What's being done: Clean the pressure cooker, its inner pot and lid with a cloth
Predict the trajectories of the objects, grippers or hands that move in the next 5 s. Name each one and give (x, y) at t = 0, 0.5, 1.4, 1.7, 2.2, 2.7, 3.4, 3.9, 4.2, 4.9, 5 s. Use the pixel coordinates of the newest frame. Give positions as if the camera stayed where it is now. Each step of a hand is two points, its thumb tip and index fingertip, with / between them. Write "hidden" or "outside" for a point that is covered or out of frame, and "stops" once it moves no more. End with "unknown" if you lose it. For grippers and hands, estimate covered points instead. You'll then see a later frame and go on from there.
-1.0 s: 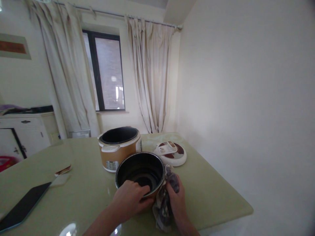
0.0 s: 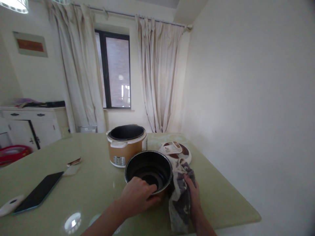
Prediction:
black-lined inner pot: (149, 174) (149, 176) (148, 169) (149, 175) (149, 175) (148, 173) (153, 177) stops
gray patterned cloth: (180, 193) (168, 181) (159, 183) (166, 181) (165, 181) (163, 179) (167, 161) (153, 173) (155, 173) (158, 172) (150, 157)
left hand: (157, 200)/(150, 196) (142, 197)/(138, 188) (153, 194)/(149, 189) (142, 195)/(135, 185) (142, 193)/(137, 184) (141, 193)/(137, 184) (155, 203)/(150, 193) (156, 203)/(152, 194) (156, 202)/(152, 193) (158, 198)/(150, 193) (158, 198)/(150, 193)
right hand: (184, 174)/(182, 173) (169, 192)/(162, 170) (158, 195)/(155, 176) (169, 189)/(162, 172) (168, 193)/(160, 175) (165, 189)/(160, 173) (157, 173)/(156, 173) (159, 179)/(149, 171) unknown

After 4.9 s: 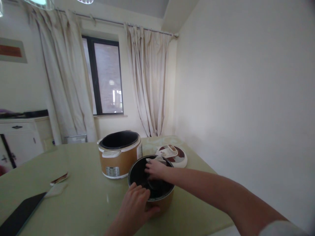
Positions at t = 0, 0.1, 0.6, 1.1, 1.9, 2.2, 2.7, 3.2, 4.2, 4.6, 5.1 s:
black-lined inner pot: (151, 183) (151, 182) (149, 181) (153, 182) (154, 183) (152, 183) (153, 182) (153, 183) (154, 184) (153, 182) (151, 175)
gray patterned cloth: (156, 177) (146, 162) (156, 182) (162, 189) (149, 171) (159, 193) (155, 182) (157, 193) (150, 166) (147, 156) (174, 183)
left hand: (157, 206)/(149, 201) (156, 206)/(148, 202) (156, 206)/(148, 203) (158, 211)/(149, 202) (161, 211)/(150, 202) (160, 210)/(150, 201) (160, 209)/(149, 203) (156, 213)/(146, 201) (159, 207)/(148, 201) (158, 202)/(150, 197) (161, 195)/(152, 192)
right hand: (151, 180)/(151, 181) (145, 182)/(148, 183) (157, 181)/(155, 178) (156, 198)/(151, 198) (143, 185)/(140, 185) (152, 197)/(148, 196) (152, 179)/(150, 180) (154, 196)/(153, 198) unknown

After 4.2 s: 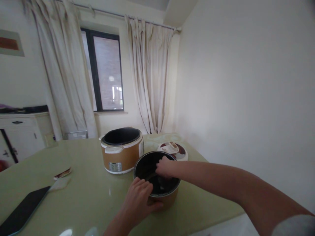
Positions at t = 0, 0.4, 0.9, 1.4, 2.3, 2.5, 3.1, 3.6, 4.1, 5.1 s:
black-lined inner pot: (157, 180) (155, 178) (153, 171) (158, 176) (155, 171) (157, 172) (150, 170) (148, 172) (148, 172) (153, 173)
gray patterned cloth: (151, 162) (149, 153) (176, 179) (159, 156) (183, 176) (183, 177) (169, 181) (168, 182) (169, 181) (166, 188)
left hand: (161, 202)/(151, 196) (160, 197)/(152, 193) (163, 190)/(155, 188) (162, 201)/(153, 194) (169, 191)/(164, 189) (170, 200)/(167, 185) (150, 191)/(149, 186) (147, 194)/(144, 188) (143, 197)/(139, 189) (148, 195)/(146, 192)

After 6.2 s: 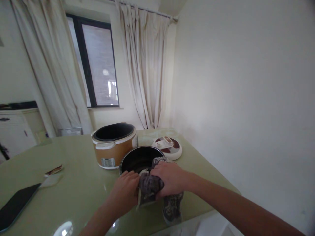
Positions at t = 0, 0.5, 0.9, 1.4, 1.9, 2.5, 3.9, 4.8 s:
black-lined inner pot: (143, 169) (142, 170) (143, 168) (145, 166) (146, 163) (147, 161) (151, 162) (152, 164)
gray patterned cloth: (157, 188) (158, 184) (154, 192) (161, 180) (163, 177) (162, 180) (168, 175) (152, 164)
left hand: (136, 190)/(138, 188) (137, 194)/(134, 189) (132, 191)/(135, 186) (142, 185)/(141, 182) (140, 181)/(139, 176) (146, 177)/(150, 174) (152, 183)/(150, 179) (158, 184)/(152, 179)
right hand: (156, 201)/(152, 180) (164, 185)/(158, 176) (154, 195)/(152, 181) (166, 177)/(159, 171) (164, 173)/(160, 167) (163, 174)/(157, 167) (173, 170)/(166, 167) (148, 167)/(142, 160)

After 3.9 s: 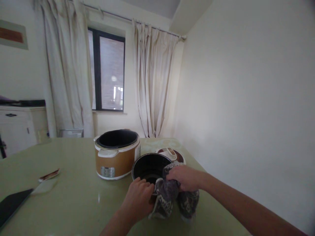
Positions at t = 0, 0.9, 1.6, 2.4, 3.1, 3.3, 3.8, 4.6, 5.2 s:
gray patterned cloth: (172, 193) (154, 177) (159, 184) (158, 183) (164, 174) (154, 169) (161, 182) (161, 175) (160, 180)
left hand: (153, 200)/(151, 195) (160, 203)/(154, 196) (160, 204)/(154, 196) (160, 202)/(154, 195) (160, 204)/(152, 197) (160, 204)/(152, 197) (159, 203)/(151, 198) (159, 203)/(152, 196) (159, 201)/(153, 194)
right hand: (177, 187)/(169, 183) (150, 181)/(143, 172) (144, 185)/(141, 183) (150, 184)/(143, 186) (156, 177)/(156, 178) (149, 179)/(150, 180) (160, 187)/(160, 184) (155, 176)/(156, 179) (160, 179)/(157, 176)

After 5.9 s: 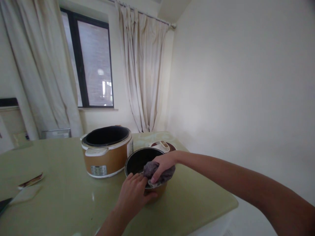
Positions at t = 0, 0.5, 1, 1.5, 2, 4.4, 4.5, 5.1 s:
gray patterned cloth: (157, 172) (152, 176) (150, 178) (147, 177) (149, 177) hidden (153, 165) (151, 174)
left hand: (153, 193)/(147, 186) (142, 189)/(138, 183) (142, 190)/(136, 185) (149, 190)/(138, 183) (153, 191)/(144, 183) (148, 199)/(139, 189) stops
right hand: (153, 186)/(151, 177) (158, 194)/(151, 172) (152, 197)/(145, 174) (149, 195)/(142, 172) (153, 194)/(146, 171) unknown

